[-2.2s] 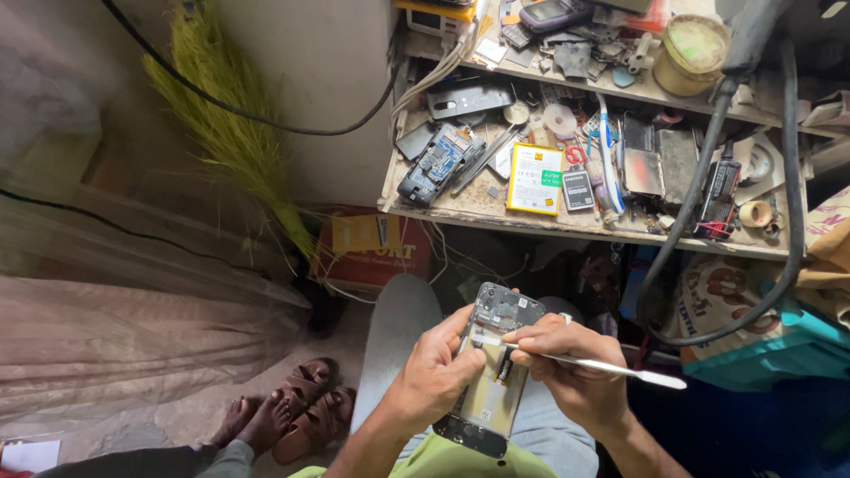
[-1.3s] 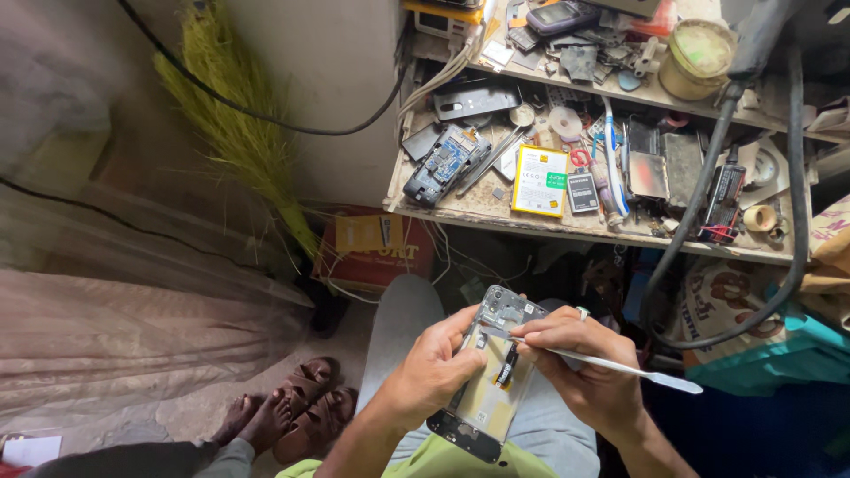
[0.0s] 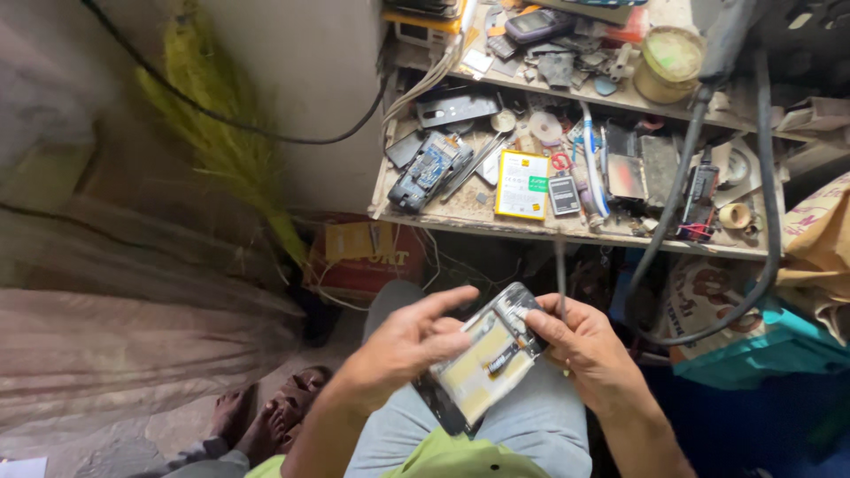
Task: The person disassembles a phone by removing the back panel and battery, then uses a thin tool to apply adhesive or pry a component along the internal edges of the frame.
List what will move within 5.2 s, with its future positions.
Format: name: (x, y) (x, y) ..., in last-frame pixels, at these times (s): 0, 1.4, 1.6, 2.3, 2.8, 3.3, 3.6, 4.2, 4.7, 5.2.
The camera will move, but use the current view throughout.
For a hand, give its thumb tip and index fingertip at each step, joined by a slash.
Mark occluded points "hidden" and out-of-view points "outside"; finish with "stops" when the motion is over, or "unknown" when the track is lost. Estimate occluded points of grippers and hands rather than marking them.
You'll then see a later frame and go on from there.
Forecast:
opened smartphone with exposed battery bay: (481, 358) (456, 366) stops
thin metal pry tool: (560, 295) (570, 416) (569, 417) (561, 416) (554, 415) (542, 415) (532, 416) (560, 391) (567, 367) (512, 415)
left hand: (464, 344)/(476, 297) (447, 369)/(445, 349) (448, 370)/(447, 349) (448, 373)/(449, 351) (451, 377)/(453, 356) (453, 379)/(452, 355) (454, 379)/(454, 356) stops
right hand: (534, 318)/(523, 317) (514, 388)/(517, 367) (514, 388)/(517, 370) (505, 386)/(509, 370) (497, 385)/(498, 368) (487, 380)/(485, 363) (489, 379)/(479, 361) (484, 367)/(486, 346) (492, 356)/(489, 337) (474, 376)/(461, 356)

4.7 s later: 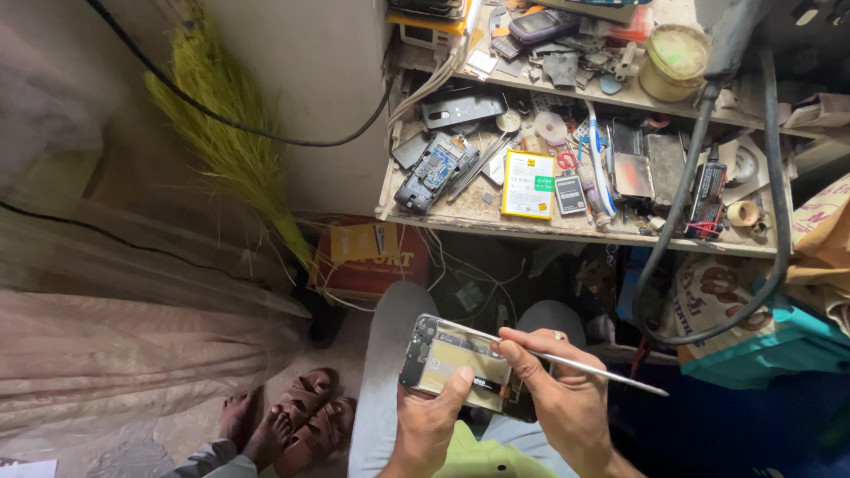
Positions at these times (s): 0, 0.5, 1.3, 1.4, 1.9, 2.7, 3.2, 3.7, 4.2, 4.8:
opened smartphone with exposed battery bay: (471, 368) (466, 364) (461, 361) (461, 361) (460, 362) (457, 362) (461, 365) (463, 375) (458, 367) (453, 360)
thin metal pry tool: (579, 365) (525, 414) (497, 398) (496, 398) (522, 393) (505, 382) (498, 382) (519, 375) (502, 381) (494, 371)
left hand: (467, 371)/(469, 352) (465, 370)/(464, 351) (462, 373)/(463, 351) (462, 372)/(464, 352) (465, 370)/(469, 353) (463, 367)/(467, 362) (468, 374)/(464, 387) (461, 375)/(463, 375) stops
right hand: (504, 354)/(500, 335) (487, 374)/(474, 354) (478, 374)/(467, 349) (476, 371)/(466, 347) (472, 356)/(466, 337) (463, 348)/(470, 333) (474, 348)/(476, 332) (476, 341)/(486, 334) (470, 346)/(469, 328) (473, 336)/(478, 324)

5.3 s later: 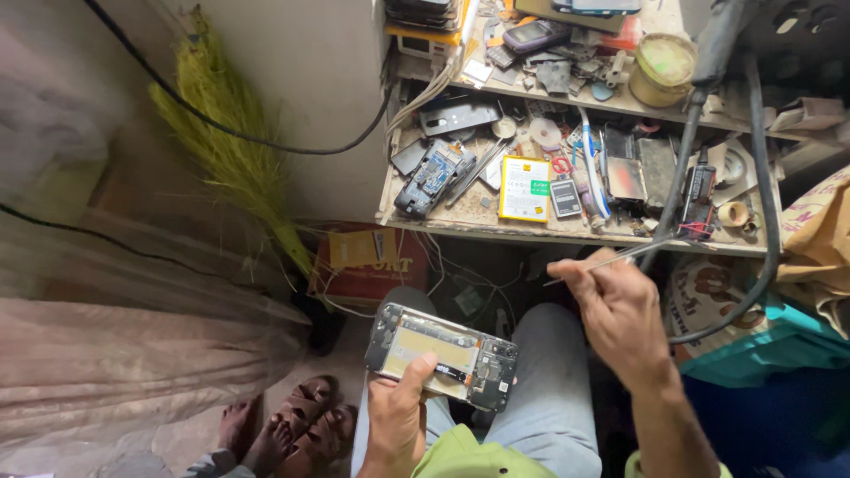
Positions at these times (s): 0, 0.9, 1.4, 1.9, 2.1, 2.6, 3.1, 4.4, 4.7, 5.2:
opened smartphone with exposed battery bay: (441, 356) (461, 328) (485, 337) (495, 343) (495, 341) (498, 340) (496, 343) (491, 348) stops
thin metal pry tool: (616, 258) (574, 185) stops
left hand: (429, 359)/(428, 335) (452, 342)/(450, 319) (449, 334)/(435, 300) (450, 340)/(459, 314) (452, 331)/(454, 315) (479, 330)/(475, 311) (471, 325)/(471, 321) (493, 336)/(475, 318) (483, 317)/(472, 313) (464, 333)/(463, 317)
right hand: (567, 267)/(566, 266) (524, 328)/(525, 292) (520, 338)/(514, 323) (521, 343)/(512, 331) (521, 340)/(511, 328) (525, 338)/(515, 324) (519, 339)/(514, 331) (509, 340)/(506, 329) stops

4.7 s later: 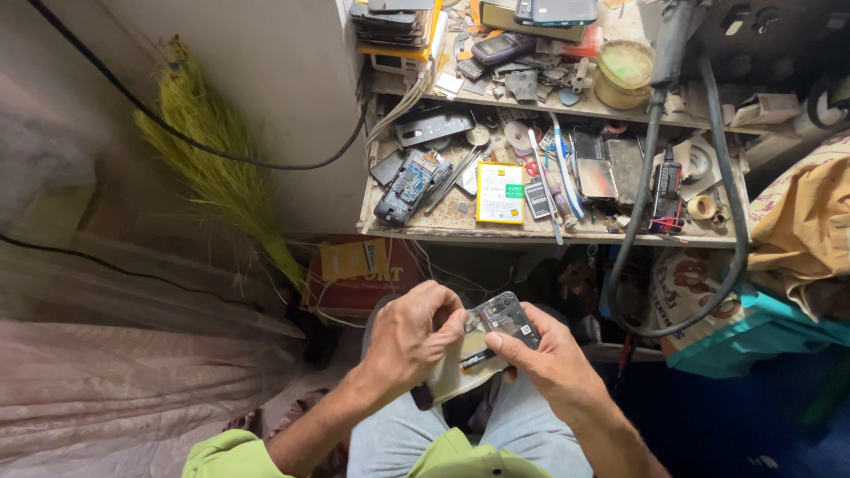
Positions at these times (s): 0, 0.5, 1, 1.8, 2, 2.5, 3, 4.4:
left hand: (464, 317)/(454, 314) (445, 333)/(443, 318) (429, 321)/(423, 310) (425, 327)/(422, 325) (428, 319)/(417, 322) (432, 347)/(417, 321) (406, 332)/(409, 320) (435, 328)/(436, 328)
right hand: (493, 337)/(488, 328) (496, 333)/(491, 325) (500, 327)/(493, 319) (491, 328)/(491, 318) (488, 330)/(486, 320) (491, 327)/(487, 317) (488, 328)/(485, 318) (491, 321)/(482, 309)

